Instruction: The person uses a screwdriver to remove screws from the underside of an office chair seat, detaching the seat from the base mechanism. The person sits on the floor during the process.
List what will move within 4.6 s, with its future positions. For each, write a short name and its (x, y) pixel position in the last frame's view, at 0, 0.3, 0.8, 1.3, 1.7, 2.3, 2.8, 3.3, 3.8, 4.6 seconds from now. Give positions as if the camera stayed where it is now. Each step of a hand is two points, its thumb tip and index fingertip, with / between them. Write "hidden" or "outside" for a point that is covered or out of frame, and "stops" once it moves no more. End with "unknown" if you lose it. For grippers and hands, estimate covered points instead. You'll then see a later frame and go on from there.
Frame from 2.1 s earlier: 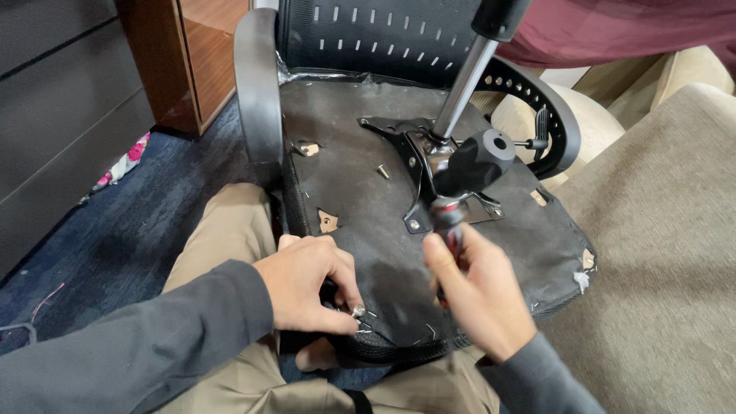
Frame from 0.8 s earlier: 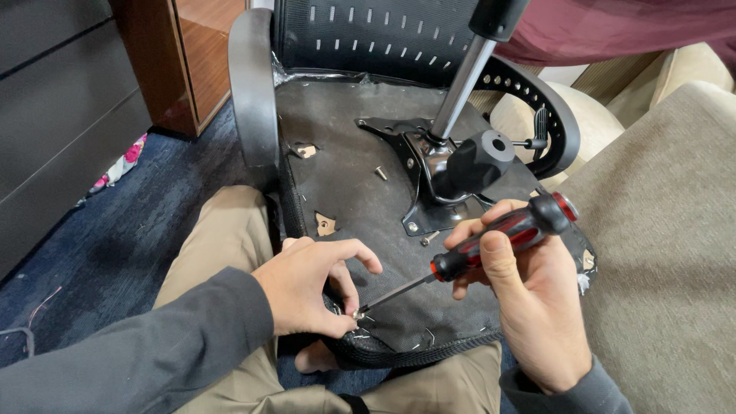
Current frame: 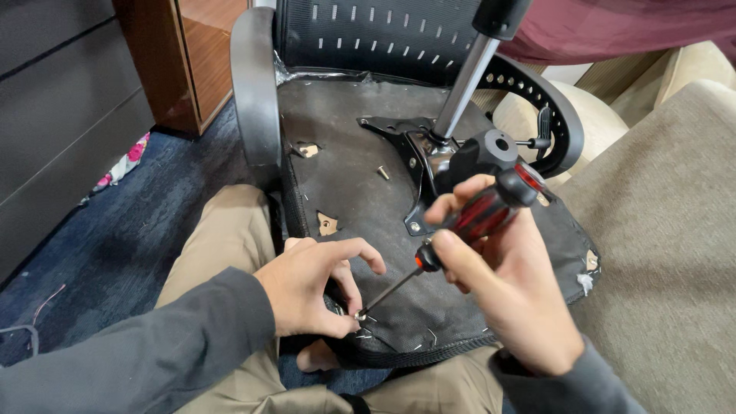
red and black screwdriver: (449, 240) (446, 239) (508, 241) (404, 265) (402, 265) (402, 264) (404, 259) (401, 256) stops
silver screw: (360, 316) (359, 315) (357, 311) (363, 307) (359, 309) (363, 303) (366, 298) stops
left hand: (350, 326)/(379, 274) (351, 327)/(386, 266) (352, 329)/(395, 254) (360, 331)/(369, 314) (353, 329)/(365, 307) (363, 321)/(370, 308) (362, 312)/(374, 296) (360, 308)/(364, 290) (362, 305)/(363, 289) (360, 310)/(358, 287)
right hand: (438, 236)/(456, 193) (438, 252)/(463, 204) (518, 206)/(521, 201) (399, 279)/(398, 255) (395, 277)/(400, 255) (397, 276)/(401, 255) (397, 273)/(400, 250) (398, 271)/(402, 244) (399, 267)/(404, 242) (397, 264)/(402, 241)

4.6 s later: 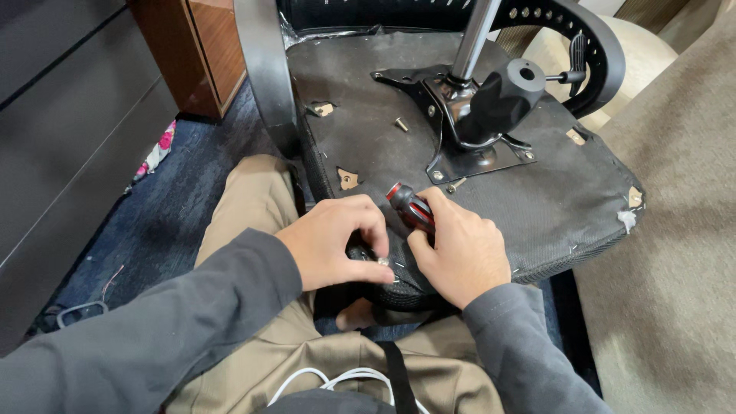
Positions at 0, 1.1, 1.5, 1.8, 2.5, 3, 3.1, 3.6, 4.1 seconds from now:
left hand: (382, 276)/(378, 254) (376, 276)/(384, 255) (378, 276)/(385, 260) (376, 276)/(386, 262) (376, 272)/(385, 259) (377, 270)/(391, 263) (374, 271)/(392, 255) (375, 274)/(383, 263) (378, 285)/(380, 267)

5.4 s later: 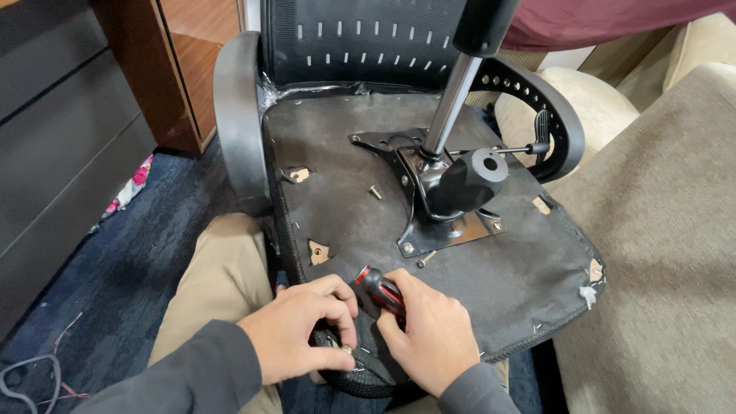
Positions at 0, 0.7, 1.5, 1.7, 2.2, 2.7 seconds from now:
left hand: (343, 369)/(344, 349) (335, 362)/(354, 343) (337, 369)/(345, 343) (335, 359)/(362, 345) (341, 367)/(348, 341) (345, 355)/(347, 342)

